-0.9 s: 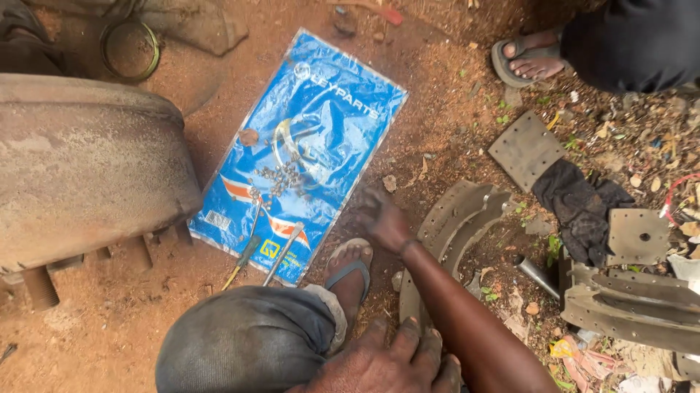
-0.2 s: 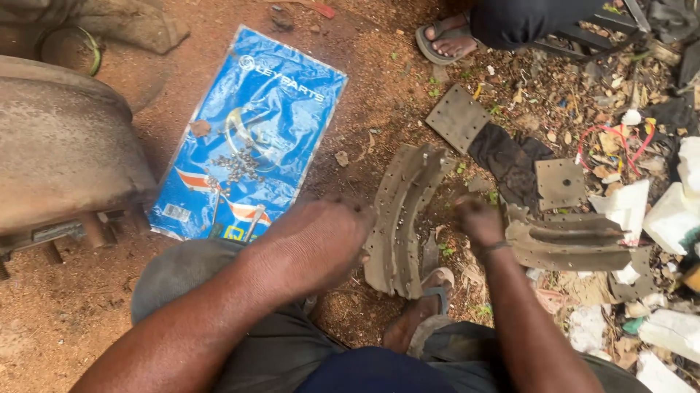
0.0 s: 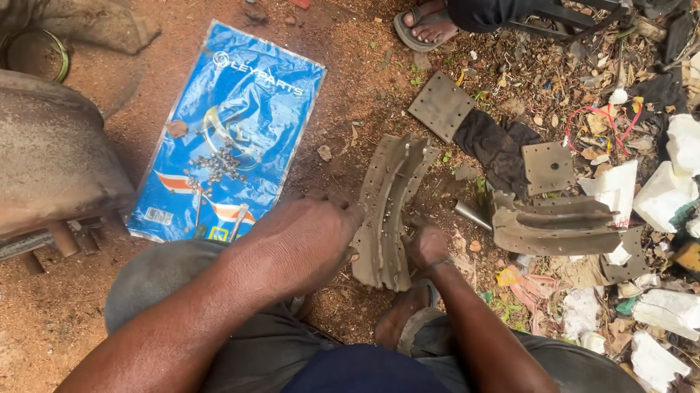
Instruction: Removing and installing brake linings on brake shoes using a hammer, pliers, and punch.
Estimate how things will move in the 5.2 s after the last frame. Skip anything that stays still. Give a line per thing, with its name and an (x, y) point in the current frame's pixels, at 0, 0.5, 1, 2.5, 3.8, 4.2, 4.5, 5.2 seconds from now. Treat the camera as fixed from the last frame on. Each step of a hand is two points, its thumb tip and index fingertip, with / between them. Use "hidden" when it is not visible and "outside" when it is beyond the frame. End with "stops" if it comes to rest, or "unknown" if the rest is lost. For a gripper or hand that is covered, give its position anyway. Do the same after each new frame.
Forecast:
left hand: (350, 259)/(351, 224) (323, 252)/(339, 226) (322, 258)/(344, 222) (388, 145)/(397, 136) (388, 164)/(391, 160) (396, 174)/(395, 171) (388, 166)/(387, 175) (335, 158)/(367, 179)
right hand: (403, 233)/(407, 227) (386, 233)/(389, 205) (382, 230)/(380, 217) (370, 230)/(369, 231) (362, 227)/(361, 216) (369, 231)/(367, 214) (379, 247)/(370, 233) (355, 212)/(356, 209)

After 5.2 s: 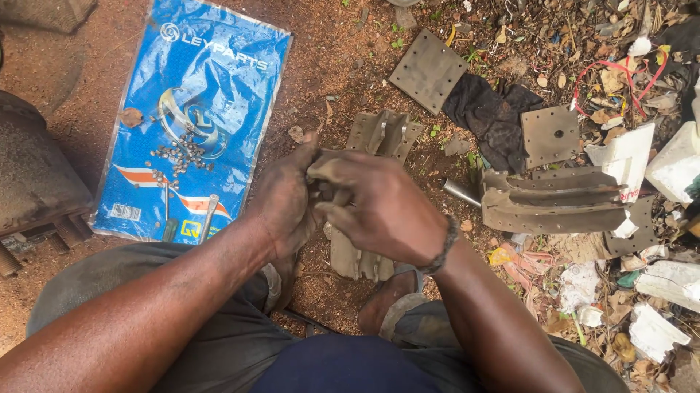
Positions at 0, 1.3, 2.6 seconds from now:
small metal rivets: (319, 191) hidden (322, 175)
left hand: (305, 137)/(344, 160) (345, 153)/(359, 176) (327, 142)/(351, 169)
right hand: (329, 200)/(329, 196) (360, 219)/(364, 212) (350, 160)/(352, 150)

